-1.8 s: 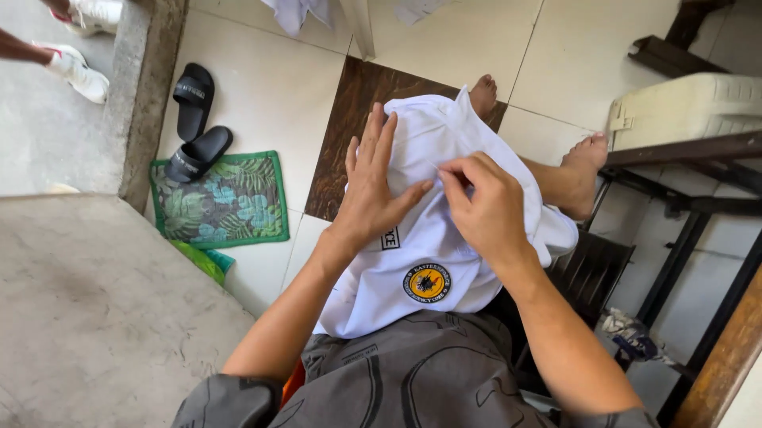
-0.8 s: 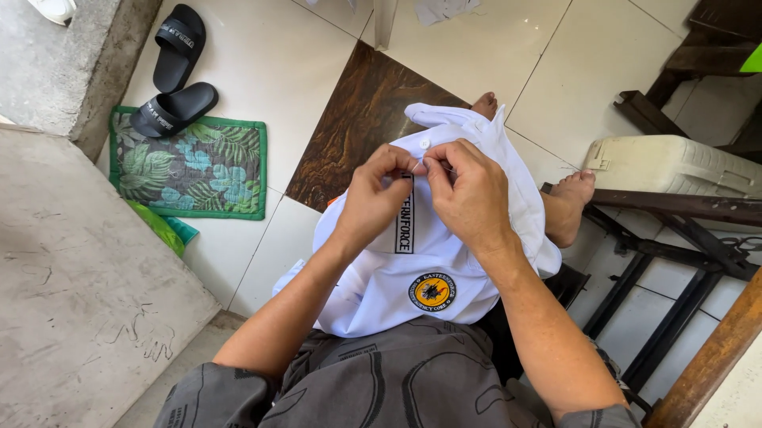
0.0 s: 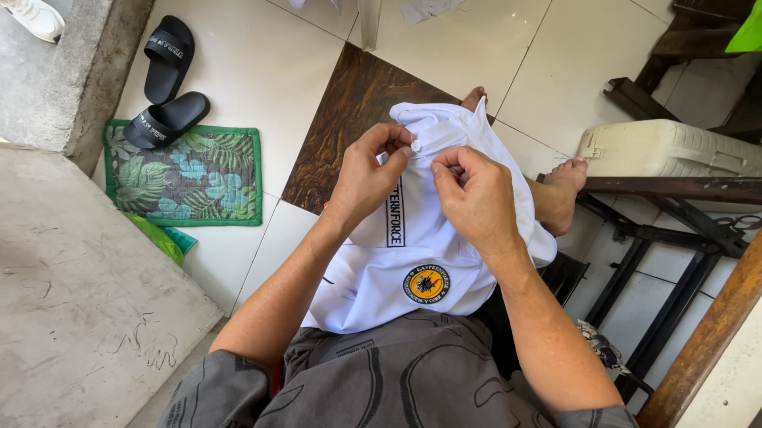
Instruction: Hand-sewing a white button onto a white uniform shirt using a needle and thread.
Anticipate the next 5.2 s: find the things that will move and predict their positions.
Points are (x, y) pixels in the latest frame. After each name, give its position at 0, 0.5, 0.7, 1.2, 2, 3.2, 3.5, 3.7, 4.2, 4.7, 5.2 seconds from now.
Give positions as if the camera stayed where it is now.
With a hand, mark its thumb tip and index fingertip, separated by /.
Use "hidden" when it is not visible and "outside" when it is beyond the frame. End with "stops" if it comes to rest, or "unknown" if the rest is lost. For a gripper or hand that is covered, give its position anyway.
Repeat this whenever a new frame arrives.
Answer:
sewing needle with white thread: (431, 160) (468, 153) (493, 153) (495, 128) (497, 181) (415, 154) (415, 161) (424, 159) (474, 163) (437, 145) (453, 160)
left hand: (404, 153)/(412, 142) (419, 143)/(420, 143) (421, 137)/(425, 137) (449, 167)/(445, 169) (424, 139)/(420, 115) (394, 169)/(406, 146) (407, 164)/(420, 124) (404, 150)/(416, 127) (411, 136)/(412, 136) (411, 139)/(409, 133) (423, 144)/(424, 154)
right hand: (437, 169)/(435, 174) (481, 155)/(474, 160) (506, 145)/(498, 152) (533, 101)/(531, 116) (494, 185)/(493, 190) (421, 162)/(419, 166) (422, 165)/(420, 170) (431, 166)/(428, 171) (482, 170)/(476, 173) (441, 153)/(442, 142) (463, 161)/(455, 168)

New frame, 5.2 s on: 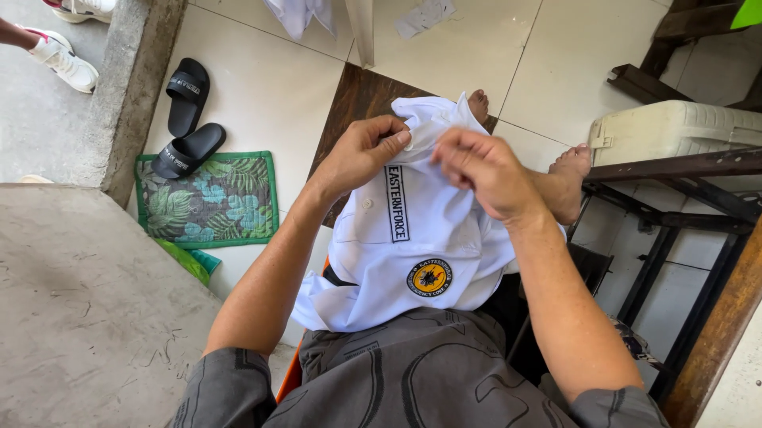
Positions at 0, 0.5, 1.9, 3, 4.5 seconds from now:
sewing needle with white thread: (435, 147) (451, 135) (408, 142) (421, 156) (435, 176)
left hand: (405, 136)/(409, 146) (426, 148)/(421, 156) (386, 176)/(401, 160) (401, 133)/(409, 120) (425, 169)/(414, 185)
right hand: (443, 146)/(438, 155) (455, 128)/(450, 143) (414, 141)/(407, 151) (448, 136)/(441, 148) (439, 187)/(440, 182)

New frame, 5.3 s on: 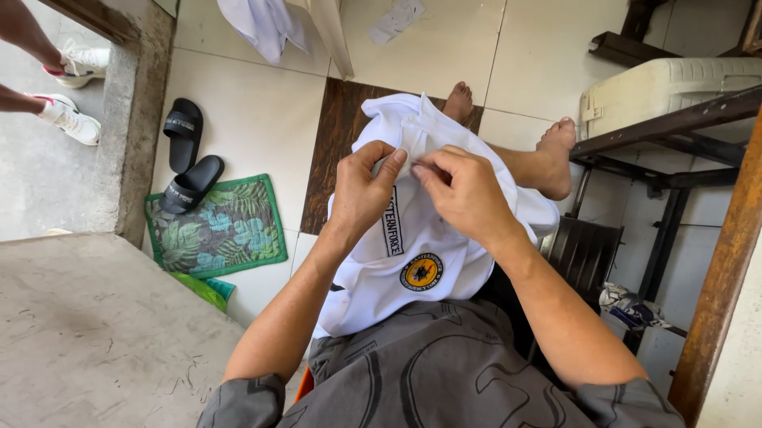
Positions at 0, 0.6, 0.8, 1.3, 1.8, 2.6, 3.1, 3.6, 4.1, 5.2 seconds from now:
white uniform shirt: (417, 220) (420, 216) (417, 205) (426, 200) (432, 195) stops
sewing needle with white thread: (413, 165) (423, 165) (478, 179) (535, 216) (621, 202) (605, 207) (622, 186) (596, 192) (595, 208) (574, 230)
left hand: (399, 151)/(403, 166) (428, 169)/(428, 181) (481, 181)/(478, 194) (539, 214)/(532, 229) (655, 398)/(669, 346) (611, 207)/(617, 200) (569, 201)/(570, 208) (598, 172)/(602, 175) (609, 205)/(580, 212) (523, 239)/(513, 237)
right hand: (420, 169)/(417, 168) (423, 154)/(421, 178) (484, 172)/(478, 195) (550, 207)/(532, 225) (633, 208)/(598, 192) (610, 211)/(592, 231) (634, 191)/(620, 218) (586, 203)/(570, 227) (597, 212)/(584, 237) (596, 232)/(585, 245)

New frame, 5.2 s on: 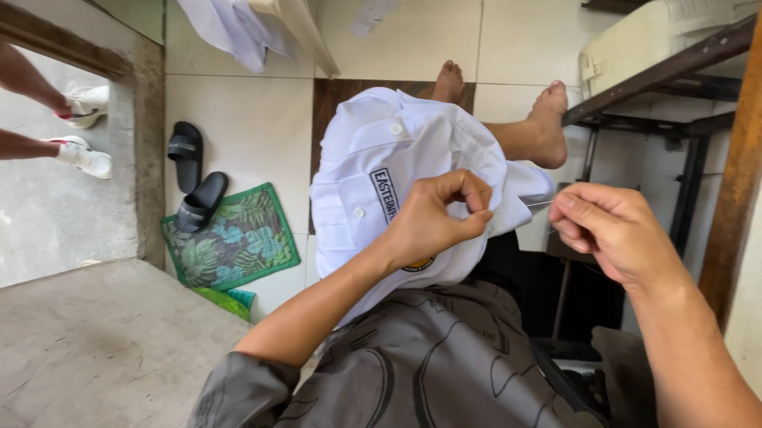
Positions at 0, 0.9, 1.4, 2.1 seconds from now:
white uniform shirt: (405, 184) (405, 184) (405, 184) (388, 219)
sewing needle with white thread: (538, 203) (510, 209) (497, 144) (535, 195)
left hand: (484, 219)/(471, 219) (345, 188)/(326, 198) (338, 150)/(331, 126) (326, 251)/(329, 245)
right hand: (566, 202)/(557, 217) (532, 210)/(518, 204) (535, 130)/(530, 134) (539, 195)/(543, 203)

